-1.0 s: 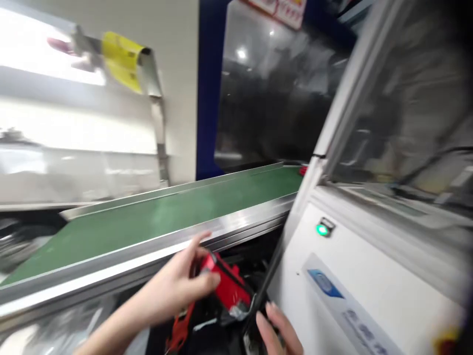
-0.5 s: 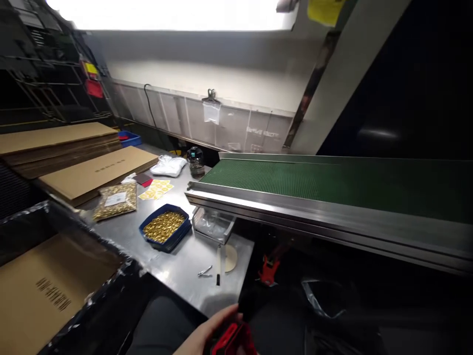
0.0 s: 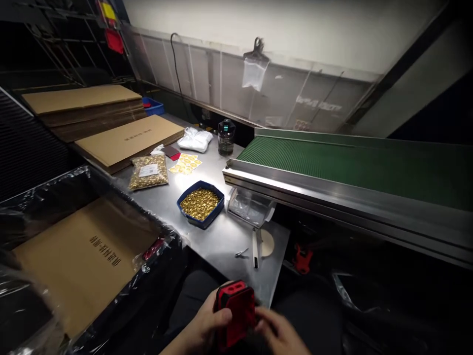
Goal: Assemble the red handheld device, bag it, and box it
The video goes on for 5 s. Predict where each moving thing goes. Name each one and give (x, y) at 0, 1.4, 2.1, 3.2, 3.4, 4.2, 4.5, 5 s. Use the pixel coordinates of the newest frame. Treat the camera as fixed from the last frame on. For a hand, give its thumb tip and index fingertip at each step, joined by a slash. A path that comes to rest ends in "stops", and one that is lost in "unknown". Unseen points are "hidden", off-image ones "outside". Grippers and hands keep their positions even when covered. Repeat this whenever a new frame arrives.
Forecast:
red and black plastic device housing: (235, 312) (242, 316) (254, 319) outside outside outside outside outside
metal nail clipper: (241, 253) (287, 345) (286, 325) (288, 351) (290, 351) (297, 354) (296, 354) (293, 350)
left hand: (231, 314)/(247, 293) outside/(242, 276) outside/(241, 286) outside outside outside outside outside
right hand: (254, 323)/(245, 314) (259, 330)/(255, 344) (268, 311)/(256, 317) (265, 330)/(256, 341) (268, 331)/(260, 340) (275, 327)/(265, 329) (274, 326)/(264, 327) (274, 323)/(264, 322)

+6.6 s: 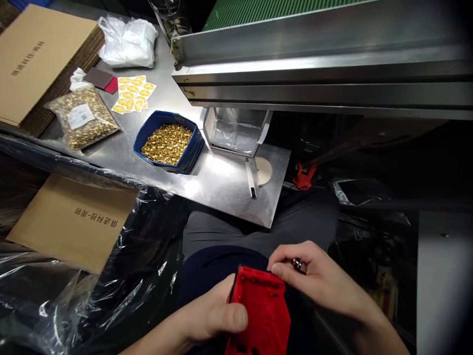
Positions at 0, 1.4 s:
red and black plastic device housing: (259, 313) (250, 306)
metal nail clipper: (299, 265) (306, 246)
left hand: (248, 318)/(283, 295) (233, 267)/(274, 281)
right hand: (273, 266)/(272, 280) (301, 249)/(297, 252)

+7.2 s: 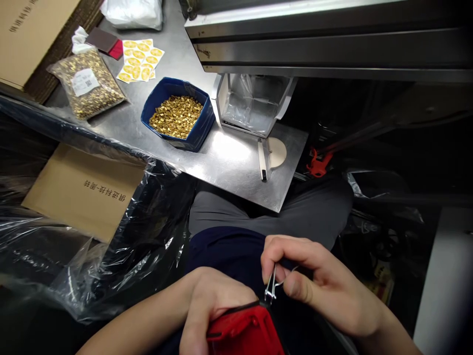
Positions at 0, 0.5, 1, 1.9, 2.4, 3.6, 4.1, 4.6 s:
metal nail clipper: (272, 286) (275, 285) (299, 261) (257, 273) (256, 271) (256, 275) (260, 282) (262, 279)
right hand: (284, 288)/(270, 288) (282, 286)/(273, 290) (301, 247)/(289, 259) (287, 286)/(265, 273) (289, 300)/(267, 274) (287, 303)/(266, 272) (284, 294)/(271, 280) (277, 296)/(266, 281)

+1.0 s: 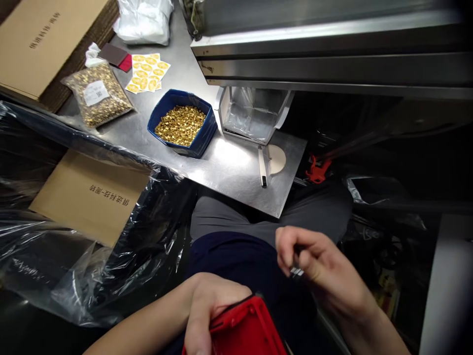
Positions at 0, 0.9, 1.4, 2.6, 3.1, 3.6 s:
metal nail clipper: (296, 266) (257, 278) (256, 276) (256, 279) (260, 287) (262, 284)
right hand: (298, 252)/(288, 264) (286, 291)/(265, 278) (287, 305)/(267, 279) (285, 307)/(265, 276) (283, 299)/(271, 284) (277, 300)/(266, 285)

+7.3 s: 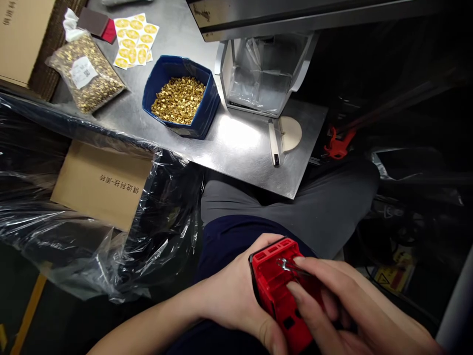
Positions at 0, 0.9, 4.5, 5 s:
red and black plastic device housing: (285, 292) (279, 308) (288, 290) (247, 231)
metal nail clipper: (288, 266) (283, 268) (334, 225) (288, 178)
left hand: outside/(290, 252) (264, 348)/(301, 330) (285, 339)/(310, 273) (248, 246)/(254, 210)
right hand: (299, 287)/(296, 263) (308, 303)/(290, 272) (328, 224)/(325, 216) (283, 183)/(289, 180)

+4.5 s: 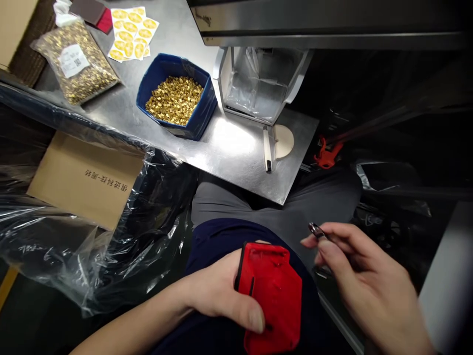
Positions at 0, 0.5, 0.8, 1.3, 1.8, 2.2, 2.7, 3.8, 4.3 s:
red and black plastic device housing: (271, 296) (236, 236) (236, 226) (218, 205) (260, 203) (231, 202) (215, 270) (226, 247) (232, 254)
metal nail clipper: (318, 233) (279, 184) (280, 187) (231, 142) stops
round cream buffing pad: (282, 141) (282, 141) (282, 141) (282, 141) (282, 141) (282, 141) (281, 138) (302, 195) (270, 265)
left hand: (264, 345)/(293, 279) (236, 252)/(244, 215) (226, 217)/(240, 209) (227, 212)/(213, 185) (236, 204)/(233, 180) (213, 196)/(223, 184) (213, 245)/(228, 235) (214, 210)/(241, 211) (223, 215)/(247, 220)
right hand: (312, 232)/(311, 224) (274, 189)/(280, 186) (276, 189)/(278, 187) (235, 175)/(231, 175) (273, 195)/(260, 186) (235, 258)/(228, 207) (280, 134)/(289, 129) (309, 209)/(306, 184) (280, 276)/(269, 270)

